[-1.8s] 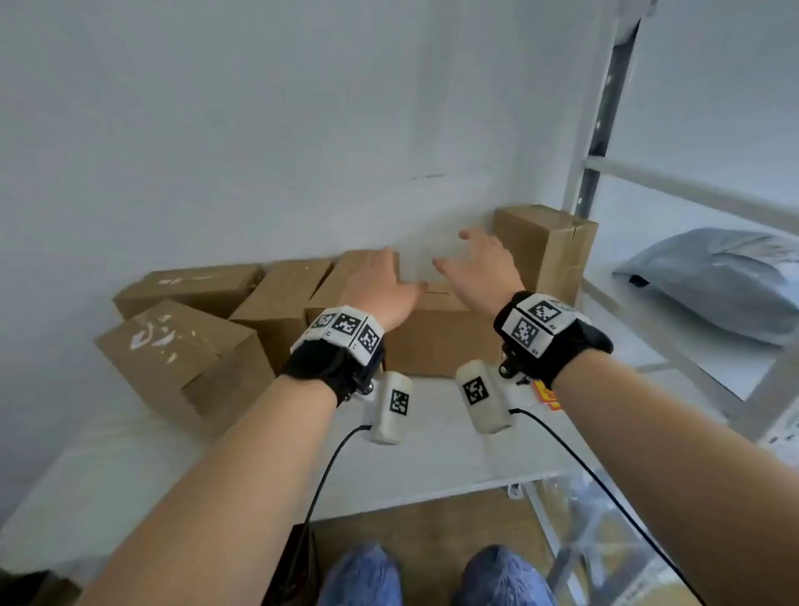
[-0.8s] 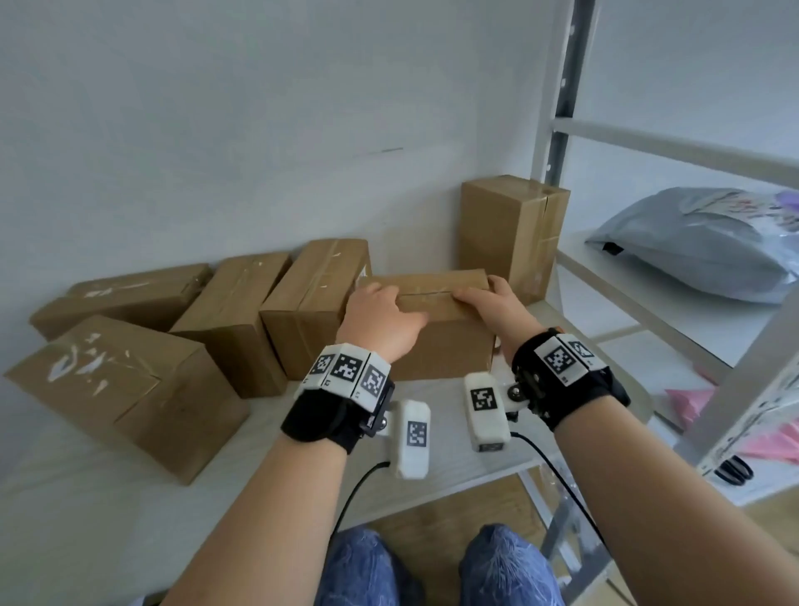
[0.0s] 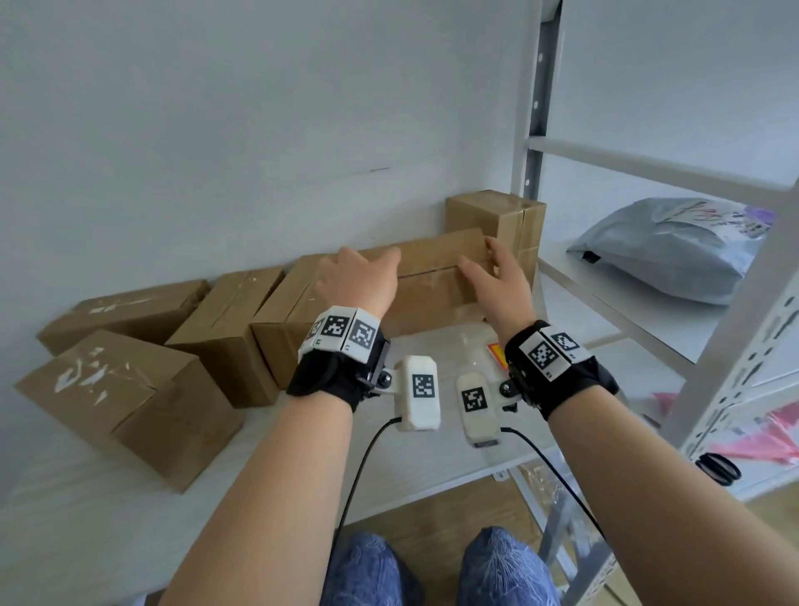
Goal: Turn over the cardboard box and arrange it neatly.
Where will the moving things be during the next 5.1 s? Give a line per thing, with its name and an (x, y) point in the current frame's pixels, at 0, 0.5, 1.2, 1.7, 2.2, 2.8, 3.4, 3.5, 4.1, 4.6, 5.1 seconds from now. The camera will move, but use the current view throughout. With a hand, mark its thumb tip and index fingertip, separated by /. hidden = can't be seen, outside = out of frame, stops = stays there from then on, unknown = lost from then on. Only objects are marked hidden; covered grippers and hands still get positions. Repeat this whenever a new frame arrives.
small cardboard box: (427, 285) (442, 297) (432, 298) (429, 310) (427, 298) (417, 345) (398, 362) stops
clear plastic bag of stickers: (497, 355) (497, 355) (497, 355) (497, 355) (497, 355) (497, 355) (497, 355) (588, 394) (558, 315) (412, 261) (305, 312)
left hand: (392, 247)/(352, 258) (379, 285)/(363, 282) (398, 285)/(382, 237) (404, 288)/(381, 272) (407, 281)/(390, 282) (435, 314)/(421, 294) (526, 330)/(512, 309) (531, 336)/(517, 317) (522, 283)/(480, 231) (383, 208)/(381, 233) (294, 262)/(296, 286)
right hand: (463, 253)/(484, 234) (499, 234)/(504, 262) (452, 339)/(482, 275) (438, 334)/(479, 315) (445, 300)/(466, 307) (451, 339)/(446, 332) (550, 378)/(582, 366) (545, 381)/(584, 371) (548, 271)/(537, 283) (468, 216)/(481, 158) (452, 276)/(473, 244)

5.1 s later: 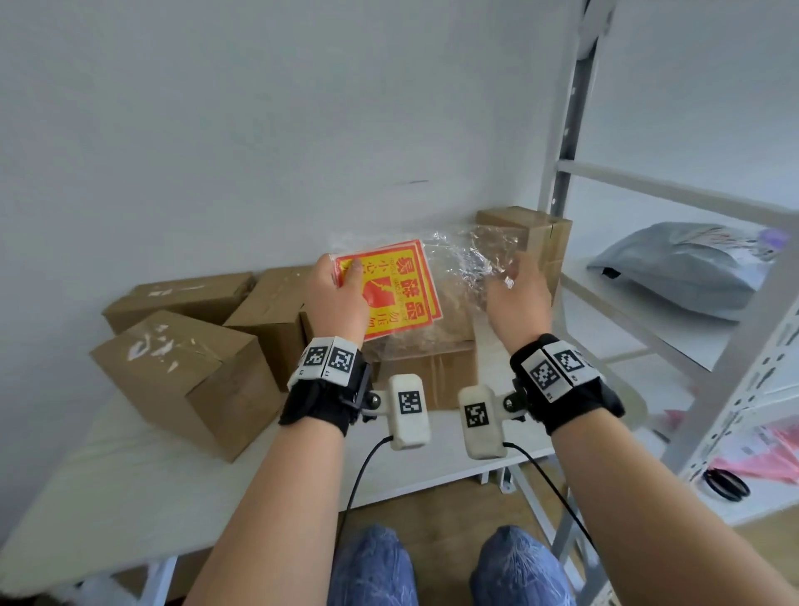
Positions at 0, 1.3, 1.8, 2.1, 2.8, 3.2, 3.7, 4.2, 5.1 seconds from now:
clear plastic bag of stickers: (393, 289) (375, 297) (394, 296) (399, 294) (472, 306) (505, 295) (562, 321) (549, 379) (506, 379)
yellow and red fragile sticker: hidden hidden hidden (404, 288) (482, 278) (561, 266) (609, 222) (585, 313) (497, 254)
left hand: (353, 256)/(354, 278) (336, 259)/(350, 276) (352, 258)/(366, 275) (369, 259)/(373, 272) (464, 257)/(453, 271) (472, 269)/(467, 280) (526, 291)/(515, 293) (531, 334)/(482, 312) (466, 284)/(472, 288)
right hand: (491, 278)/(510, 252) (405, 298)/(415, 292) (412, 289)/(436, 302) (430, 285)/(431, 291) (519, 268)/(510, 274) (610, 267)/(599, 271) (663, 226)/(654, 238) (625, 313)/(619, 310) (504, 281)/(545, 228)

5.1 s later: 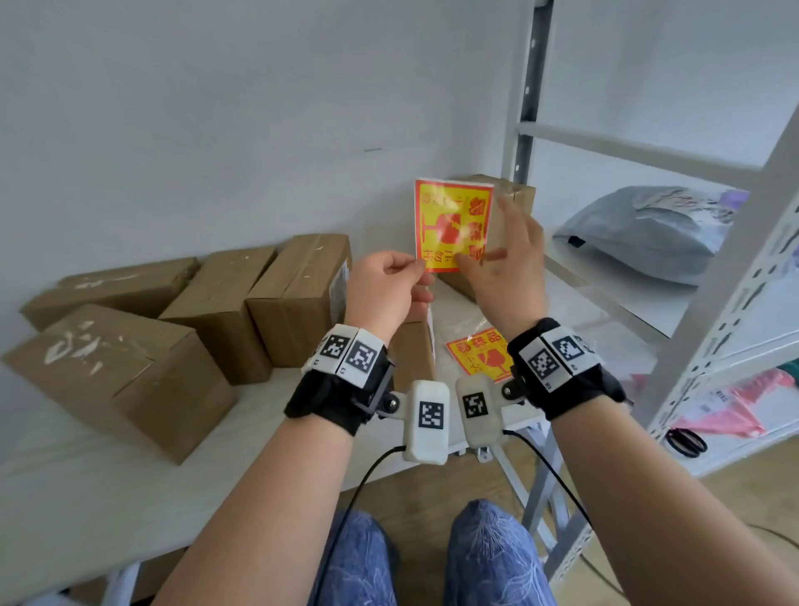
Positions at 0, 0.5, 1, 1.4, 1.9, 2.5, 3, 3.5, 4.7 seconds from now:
yellow and red fragile sticker: (452, 226) (393, 265) (412, 292) (386, 276) (393, 277) (397, 278) (395, 278) (427, 265) (377, 281)
white sticker backing paper: hidden hidden hidden hidden hidden hidden hidden (387, 271) (334, 370)
left hand: (420, 260)/(425, 264) (388, 261)/(395, 268) (393, 271)/(403, 276) (392, 285)/(404, 290) (395, 290)/(406, 297) (397, 294)/(405, 295) (398, 296)/(406, 295) (360, 286)/(369, 288) (316, 329)/(320, 339)
right hand: (461, 254)/(502, 195) (401, 261)/(391, 264) (407, 268)/(395, 269) (405, 285)/(394, 283) (409, 295)/(394, 291) (413, 293)/(397, 290) (409, 289)/(397, 292) (459, 250)/(443, 257) (416, 264)/(409, 265)

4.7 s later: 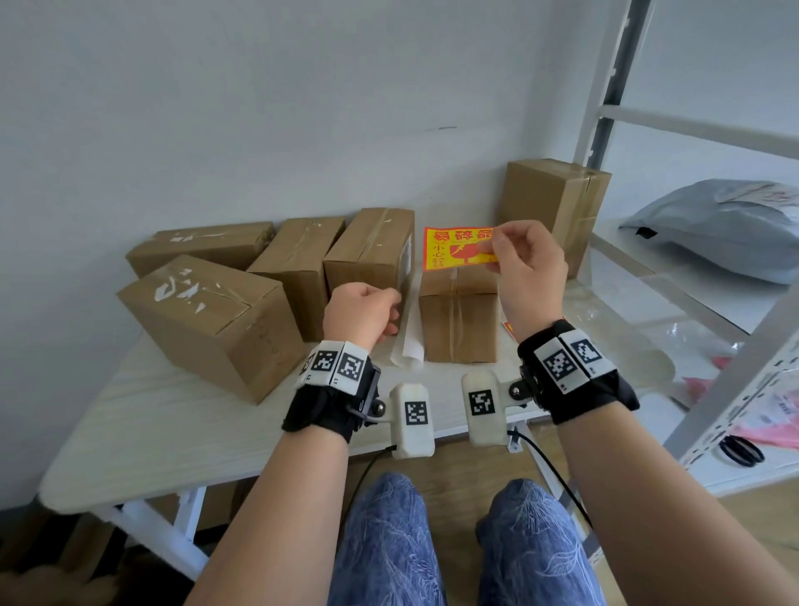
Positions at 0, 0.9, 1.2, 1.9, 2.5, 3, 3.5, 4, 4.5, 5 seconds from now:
small cardboard box: (458, 312) (458, 312) (458, 312) (458, 312) (458, 312) (469, 303) (475, 274) (497, 246) stops
tall cardboard box: (556, 207) (556, 207) (556, 207) (556, 207) (556, 207) (556, 207) (556, 207) (556, 207) (556, 207) (549, 190)
yellow and red fragile sticker: (459, 249) (463, 235) (463, 245) (471, 253) (473, 256) (473, 260) (476, 226) (488, 205) (496, 215) (494, 214)
left hand: (393, 292)/(397, 302) (431, 238)/(436, 251) (431, 248)/(431, 269) (443, 251)/(437, 273) (450, 257)/(436, 273) (475, 251)/(453, 237) (467, 231)/(437, 233) (506, 243)/(487, 212) (512, 253)/(491, 225) (509, 247)/(481, 218)
right hand: (499, 235)/(493, 235) (489, 240)/(486, 217) (493, 245)/(488, 229) (500, 253)/(495, 243) (492, 253)/(496, 242) (472, 252)/(489, 265) (495, 233)/(510, 234) (513, 214)/(533, 200) (559, 195)/(576, 157) (536, 200)/(582, 166)

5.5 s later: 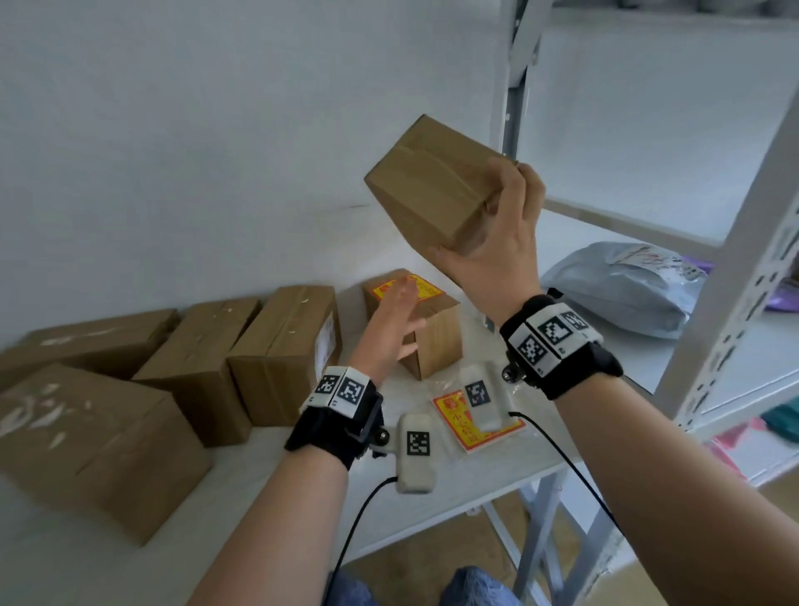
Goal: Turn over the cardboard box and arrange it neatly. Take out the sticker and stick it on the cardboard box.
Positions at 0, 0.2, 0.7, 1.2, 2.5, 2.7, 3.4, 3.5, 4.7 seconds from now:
tall cardboard box: (437, 187) (392, 227) (335, 333) (351, 302) (375, 413) (380, 406) (373, 366) stops
clear plastic bag of stickers: (474, 419) (474, 419) (474, 419) (474, 419) (474, 419) (474, 419) (474, 419) (474, 419) (519, 359)
left hand: (414, 281)/(409, 281) (367, 258)/(340, 261) (276, 272)/(300, 313) (318, 325)/(310, 323) (364, 357)/(328, 364) (365, 356)/(331, 364) (443, 315)/(397, 278) (481, 318)/(428, 272) (483, 344)/(439, 310)
right hand: (428, 248)/(489, 168) (404, 283)/(446, 183) (408, 367)/(321, 285) (406, 303)/(422, 273) (406, 373)/(390, 376) (409, 365)/(390, 369) (496, 327)/(491, 312) (532, 321)/(530, 301) (554, 336)/(556, 337)

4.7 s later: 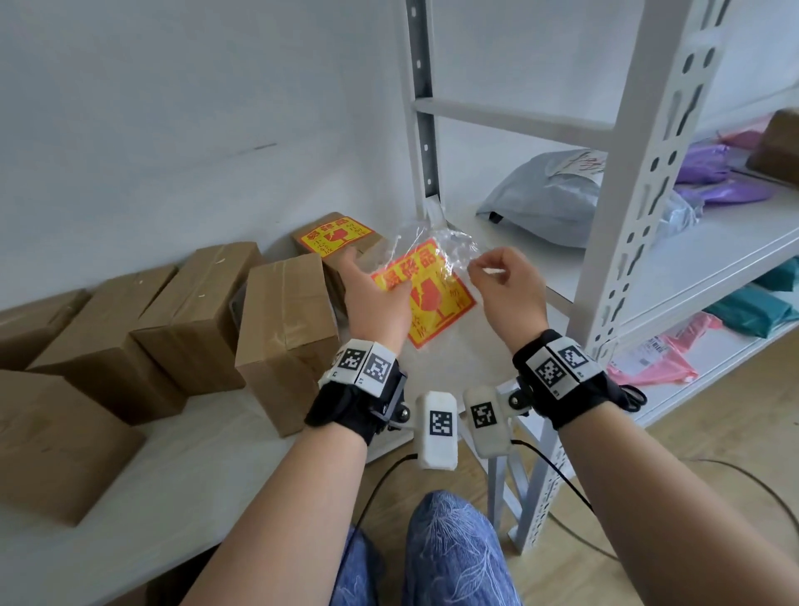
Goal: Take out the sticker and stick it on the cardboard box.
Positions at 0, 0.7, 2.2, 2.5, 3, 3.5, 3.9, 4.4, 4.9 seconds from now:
clear plastic bag of stickers: (424, 291) (373, 289) (366, 288) (363, 290) (372, 290) (370, 289) (368, 295) (366, 296) (358, 294)
left hand: (401, 281)/(354, 251) (360, 265)/(333, 224) (356, 264)/(351, 241) (356, 264)/(352, 243) (359, 264)/(356, 244) (350, 258)/(348, 241) (348, 263)/(341, 237) (349, 265)/(337, 236) (343, 265)/(335, 238)
right hand: (475, 262)/(477, 263) (427, 252)/(433, 262) (420, 256)/(375, 292) (402, 276)/(371, 285) (442, 300)/(421, 313) (467, 274)/(481, 240) (474, 249)/(512, 247) (456, 281)/(430, 258) (437, 307)/(418, 304)

